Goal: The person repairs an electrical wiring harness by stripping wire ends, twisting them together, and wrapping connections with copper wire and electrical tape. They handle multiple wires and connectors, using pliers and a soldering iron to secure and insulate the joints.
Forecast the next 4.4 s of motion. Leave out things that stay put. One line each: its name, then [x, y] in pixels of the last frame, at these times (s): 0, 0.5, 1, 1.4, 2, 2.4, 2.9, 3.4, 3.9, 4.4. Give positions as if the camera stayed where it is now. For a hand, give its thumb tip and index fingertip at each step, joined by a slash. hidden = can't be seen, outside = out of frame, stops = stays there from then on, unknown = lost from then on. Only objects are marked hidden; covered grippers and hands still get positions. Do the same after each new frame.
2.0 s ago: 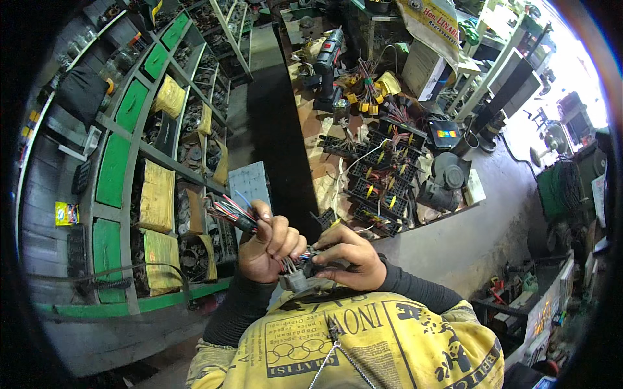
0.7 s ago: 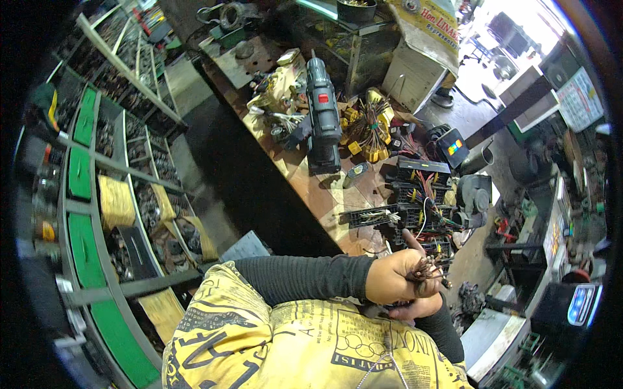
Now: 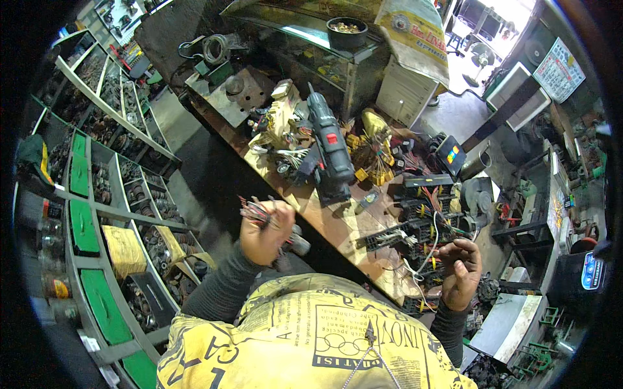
red-and-black wire bundle with dark gray connectors: [271, 224] [189, 116] [190, 110] [174, 114] [182, 109] [178, 111] [181, 107] [190, 95] [230, 102] [232, 119]
small multicolored wire bundle with light gray connectors: hidden hidden hidden hidden hidden hidden [344, 133] [286, 110] [235, 115] [255, 117]
left hand: [279, 207]/[282, 227] [195, 98]/[193, 118] [197, 100]/[193, 119] [177, 101]/[174, 121] [187, 97]/[182, 116] [182, 100]/[178, 119] [184, 97]/[180, 115] [195, 83]/[191, 103] [257, 78]/[245, 94] [258, 94]/[257, 112]
right hand: [457, 264]/[456, 241] [287, 175]/[303, 157] [313, 120]/[341, 115] [329, 113]/[358, 110] [342, 131]/[356, 134] [352, 127]/[367, 128] [338, 132]/[343, 138] [275, 137]/[281, 132] [259, 96]/[259, 101] [277, 113]/[270, 112]

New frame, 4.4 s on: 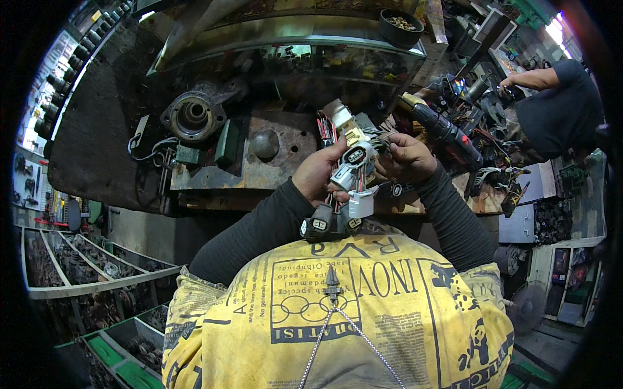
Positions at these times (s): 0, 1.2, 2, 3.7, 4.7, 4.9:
red-and-black wire bundle with dark gray connectors: [328, 185] [328, 179] [345, 181] [358, 207] [477, 74] [446, 94]
small multicolored wire bundle with light gray connectors: [362, 163] [363, 178] [372, 181] [396, 190] [545, 218] [550, 213]
left hand: [342, 136]/[360, 156] [356, 166]/[360, 165] [371, 194]/[373, 190] [365, 215]/[371, 197] [489, 71]/[478, 79] [457, 85]/[448, 90]
right hand: [395, 144]/[374, 148] [387, 195]/[377, 180] [403, 228]/[400, 204] [391, 201]/[380, 189] [545, 221]/[540, 217] [551, 215]/[545, 212]

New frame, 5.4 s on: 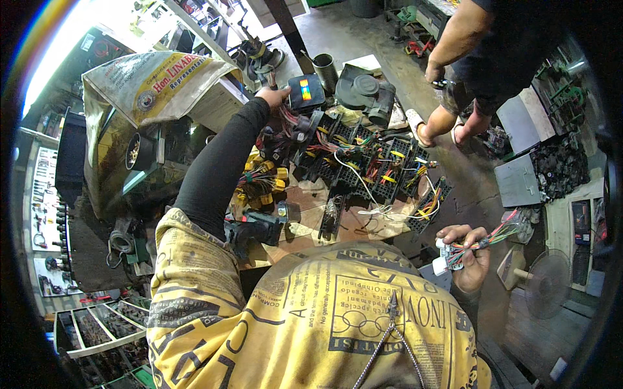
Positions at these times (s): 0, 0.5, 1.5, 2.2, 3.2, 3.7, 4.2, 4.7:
small multicolored wire bundle with light gray connectors: [473, 247] [454, 256] [459, 240] [555, 195] [560, 198] [564, 245] [577, 253] [587, 241]
left hand: [291, 86]/[279, 95] [286, 91]/[281, 103] [366, 113]/[372, 114] [555, 195]/[551, 182] [496, 210]/[492, 206] [557, 250]/[562, 239] [566, 251]/[567, 249] [576, 236]/[576, 234]
right hand: [469, 254]/[465, 243] [450, 264]/[447, 251] [473, 237]/[453, 228] [556, 194]/[549, 189] [560, 198]/[555, 194] [567, 240]/[566, 238] [587, 248]/[585, 246] [594, 238]/[591, 238]

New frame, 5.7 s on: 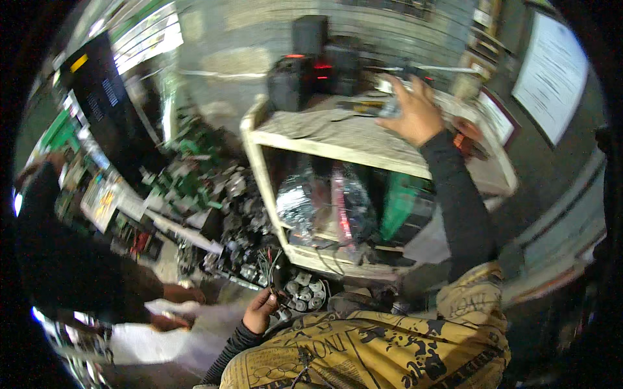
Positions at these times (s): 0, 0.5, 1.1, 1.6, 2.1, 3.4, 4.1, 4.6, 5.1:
small multicolored wire bundle with light gray connectors: [271, 284] [207, 347] outside outside outside hidden hidden hidden hidden
thick multicolored wire bundle with light gray connectors: [393, 99] [210, 216] [79, 342] hidden hidden hidden hidden hidden hidden
left hand: [275, 296]/[283, 293] [215, 355]/[223, 351] outside outside outside unknown

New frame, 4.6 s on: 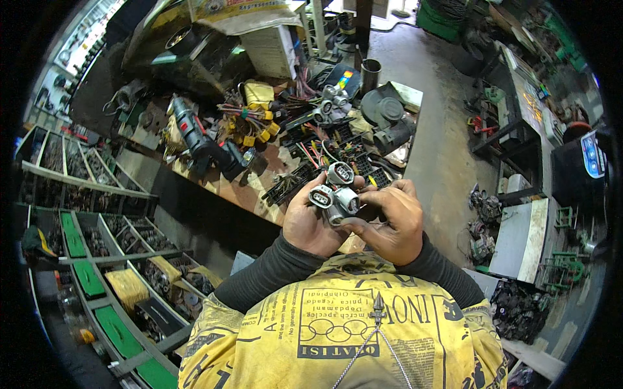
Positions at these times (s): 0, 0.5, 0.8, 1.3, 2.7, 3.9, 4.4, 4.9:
small multicolored wire bundle with light gray connectors: [332, 193] [270, 150] [265, 144] [275, 128] [263, 119] [299, 144] [319, 174] [347, 215]
thick multicolored wire bundle with light gray connectors: [328, 105] [328, 105] [329, 105] [324, 108] [342, 109] [349, 153] [389, 186] [363, 228]
left hand: [319, 173]/[351, 174] [251, 138]/[271, 126] [246, 135]/[265, 125] [254, 119]/[273, 109] [274, 123]/[271, 115] [302, 145]/[307, 156] [325, 187]/[339, 188] [354, 232]/[376, 201]
right hand: [349, 222]/[365, 201] [363, 134]/[356, 117] [347, 113]/[324, 100] [333, 114]/[331, 95] [328, 137]/[329, 130] [360, 202]/[353, 193] [385, 234]/[381, 227] [367, 276]/[360, 270]

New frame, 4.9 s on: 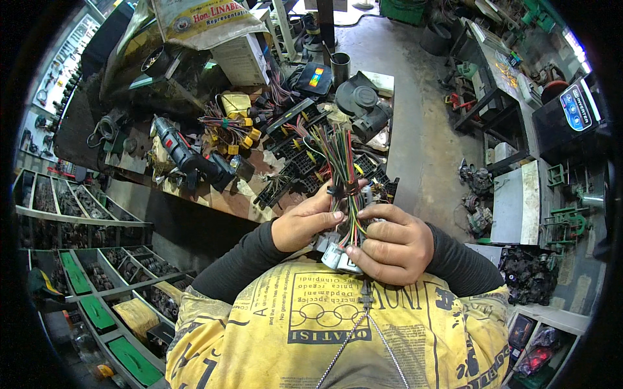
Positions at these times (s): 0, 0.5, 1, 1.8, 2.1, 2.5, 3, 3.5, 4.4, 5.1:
small multicolored wire bundle with light gray connectors: [334, 202] [343, 214] [365, 211] [523, 286] [520, 330] [532, 332] [537, 333] [532, 336] [526, 357] [528, 355]
thick multicolored wire bundle with light gray connectors: [350, 209] [355, 224] [376, 221] [519, 293] [517, 334] [530, 336] [534, 335] [529, 339] [523, 360] [524, 358]
left hand: [343, 216]/[360, 185] [355, 238]/[373, 212] [379, 231]/[393, 213] [522, 294]/[519, 292] [511, 331]/[506, 331] [522, 339]/[522, 339] [530, 339]/[529, 340] [527, 342]/[527, 340] [522, 363]/[521, 361] [522, 362]/[523, 360]
right hand: [364, 257]/[355, 251] [364, 269]/[356, 265] [381, 265]/[377, 261] [531, 312]/[540, 300] [532, 330]/[535, 325] [544, 328]/[541, 331] [541, 370]/[544, 374] unknown

